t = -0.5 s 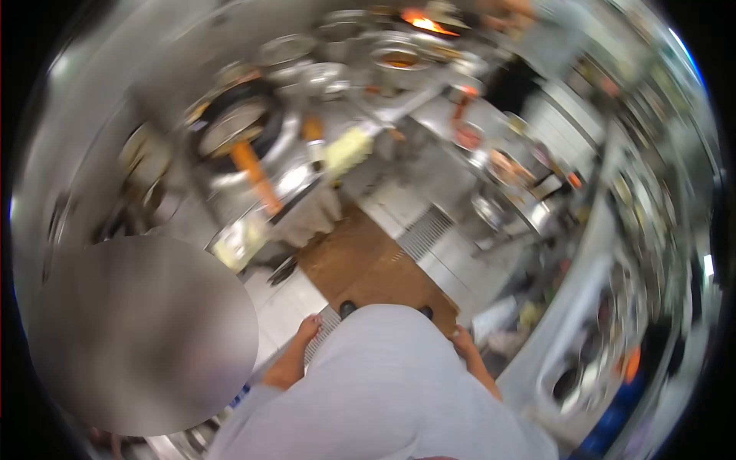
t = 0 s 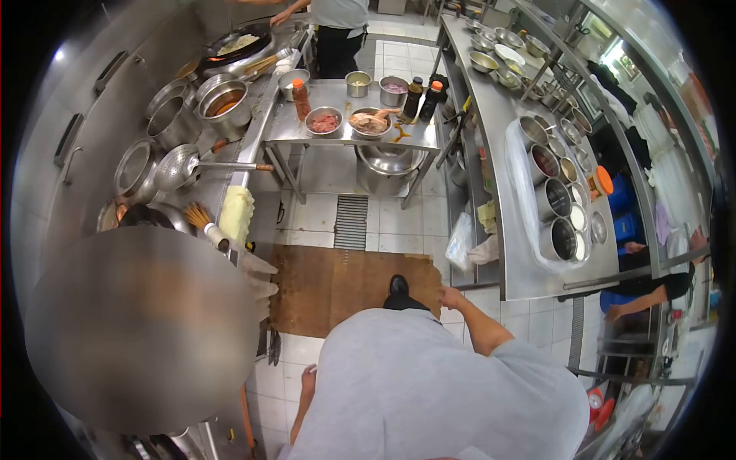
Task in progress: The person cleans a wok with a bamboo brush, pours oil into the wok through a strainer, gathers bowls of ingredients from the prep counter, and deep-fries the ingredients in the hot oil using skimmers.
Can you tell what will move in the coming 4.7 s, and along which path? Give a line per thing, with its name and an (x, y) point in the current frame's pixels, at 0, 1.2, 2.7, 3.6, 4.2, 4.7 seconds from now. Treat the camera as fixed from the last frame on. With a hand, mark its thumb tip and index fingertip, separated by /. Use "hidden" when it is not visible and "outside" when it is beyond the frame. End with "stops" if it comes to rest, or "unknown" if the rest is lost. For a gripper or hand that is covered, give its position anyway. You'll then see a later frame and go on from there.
small steel bowl of raw meat: (323, 121) (323, 121) (320, 122) (271, 272) (318, 220) (334, 194)
left hand: (315, 363)/(315, 360) (300, 343)/(294, 336) (202, 325)/(177, 327) (258, 293)/(260, 300) (310, 244)/(309, 244) (326, 208)/(325, 208)
right hand: (438, 299)/(436, 288) (411, 223)/(410, 213) (330, 127)/(328, 132) (285, 252)/(286, 252) (448, 195)/(452, 190) (455, 132)/(464, 130)

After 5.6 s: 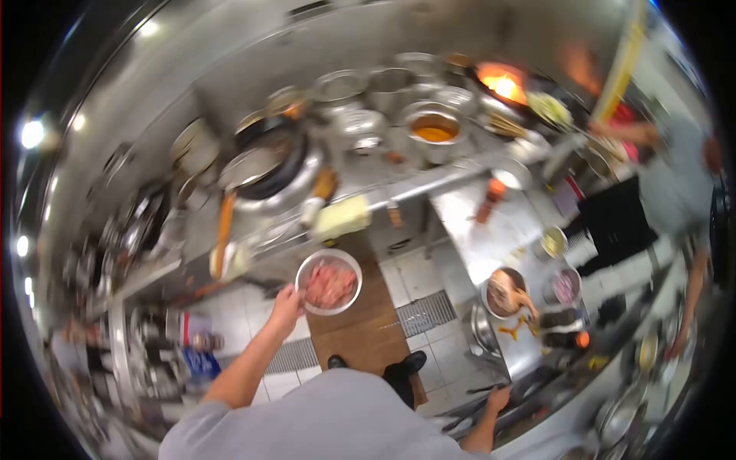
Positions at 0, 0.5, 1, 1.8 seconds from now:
small steel bowl of raw meat: (329, 282) (166, 258) (187, 211) (200, 185)
long metal tongs: (475, 405) (438, 270) (191, 174) (192, 152)
left hand: (302, 289)/(305, 286) (155, 270)/(157, 269) (177, 220)/(176, 224) (193, 195)/(191, 199)
right hand: (499, 382)/(508, 381) (444, 307)/(459, 291) (217, 180)/(209, 154) (213, 144)/(204, 134)

